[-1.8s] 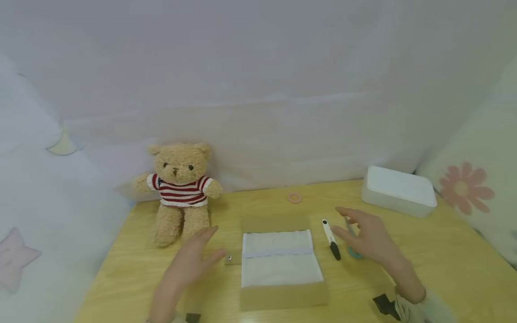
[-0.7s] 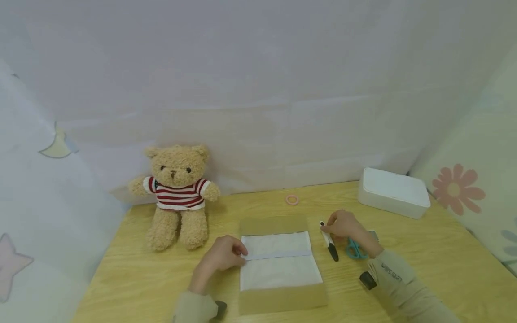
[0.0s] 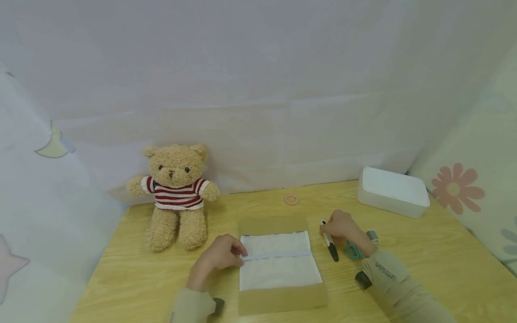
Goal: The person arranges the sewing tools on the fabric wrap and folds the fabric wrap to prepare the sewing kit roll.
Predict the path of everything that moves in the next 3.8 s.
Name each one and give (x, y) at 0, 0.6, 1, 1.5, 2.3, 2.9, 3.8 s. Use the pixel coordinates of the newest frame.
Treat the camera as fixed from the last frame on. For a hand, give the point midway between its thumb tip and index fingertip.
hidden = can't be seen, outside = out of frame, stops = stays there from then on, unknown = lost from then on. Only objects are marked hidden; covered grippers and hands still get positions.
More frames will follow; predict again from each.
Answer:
white thread snips with black cap: (329, 240) (323, 236) (321, 235) (295, 231) (255, 232) (251, 237) (248, 250)
right hand: (320, 233) (315, 228) (313, 226) (288, 222) (252, 222) (246, 225) (242, 237)

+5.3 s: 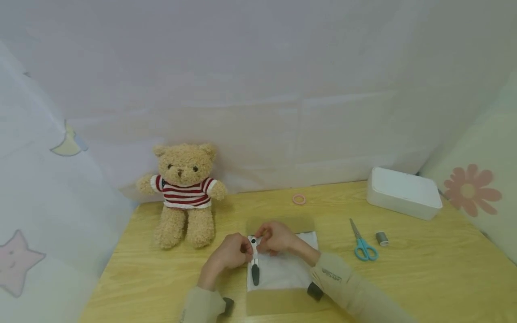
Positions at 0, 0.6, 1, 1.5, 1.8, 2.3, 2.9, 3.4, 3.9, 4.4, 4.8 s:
blue-handled scissors: (361, 244) (361, 244) (361, 244) (361, 244) (361, 244) (359, 244) (358, 249) (360, 242) (358, 239) (360, 235) (340, 239)
left hand: (244, 257) (249, 251) (261, 250) (267, 252) (273, 255) stops
right hand: (250, 244) (294, 230) (332, 234) (365, 246) (367, 251) (371, 257) (366, 253) (368, 241) (368, 241) (369, 228) (347, 226)

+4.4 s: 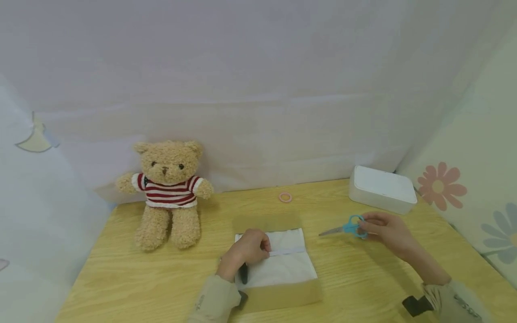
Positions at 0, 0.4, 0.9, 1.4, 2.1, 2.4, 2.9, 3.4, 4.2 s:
blue-handled scissors: (347, 229) (329, 233) (312, 233) (292, 228) (292, 227) (288, 228) (283, 232) (279, 237) (275, 246)
right hand: (353, 223) (333, 222) (313, 220) (293, 216) (292, 215) (287, 214) (279, 217) (275, 220) (268, 227)

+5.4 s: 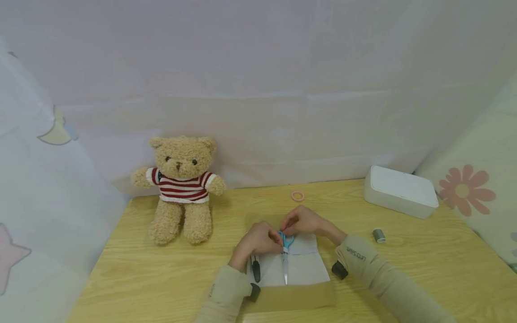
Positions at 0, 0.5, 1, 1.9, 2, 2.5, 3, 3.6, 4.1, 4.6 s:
gray thread spool: (379, 236) (379, 236) (379, 236) (379, 236) (379, 236) (379, 236) (380, 237) (381, 233) (353, 228) (319, 233)
left hand: (275, 249) (274, 251) (273, 251) (285, 247) (287, 247) (286, 252) stops
right hand: (277, 231) (280, 233) (281, 234) (365, 211) (368, 212) (373, 225) (369, 231) (369, 230) (344, 225) (310, 230)

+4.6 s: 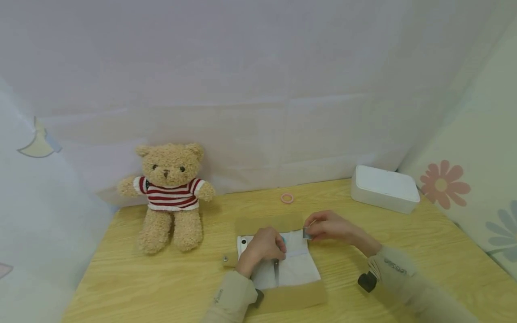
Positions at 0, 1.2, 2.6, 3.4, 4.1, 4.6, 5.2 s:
gray thread spool: (308, 232) (290, 243) (291, 245) (292, 246) (290, 248) (290, 251) (289, 253)
left hand: (276, 255) (276, 256) (279, 255) (281, 252) (278, 252) (278, 252) (272, 244)
right hand: (300, 231) (283, 240) (284, 241) (284, 243) (282, 244) (284, 247) (283, 241)

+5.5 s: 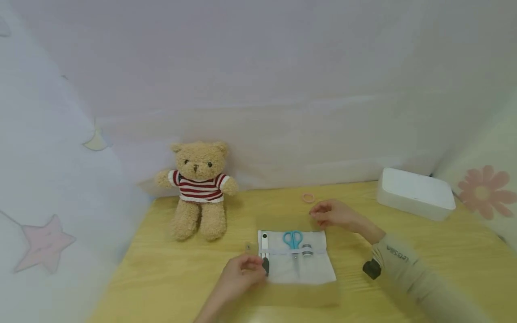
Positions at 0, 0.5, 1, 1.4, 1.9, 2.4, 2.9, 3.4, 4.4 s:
white thread snips with black cap: (265, 254) (265, 254) (265, 254) (267, 252) (289, 244) (301, 243) stops
blue-handled scissors: (294, 250) (294, 250) (294, 250) (296, 251) (314, 266) (315, 273) stops
gray thread spool: (307, 250) (307, 250) (307, 250) (308, 254) (322, 277) (316, 289) stops
tan fabric wrap with white lining: (295, 257) (295, 257) (295, 256) (294, 257) (310, 271) stops
left hand: (258, 268) (241, 302) (252, 297) (251, 287) (251, 260) (258, 241) (258, 249) (278, 314) (267, 309)
right hand: (305, 217) (311, 212) (308, 215) (314, 217) (355, 254) (365, 303) (366, 294) (358, 309) (360, 307)

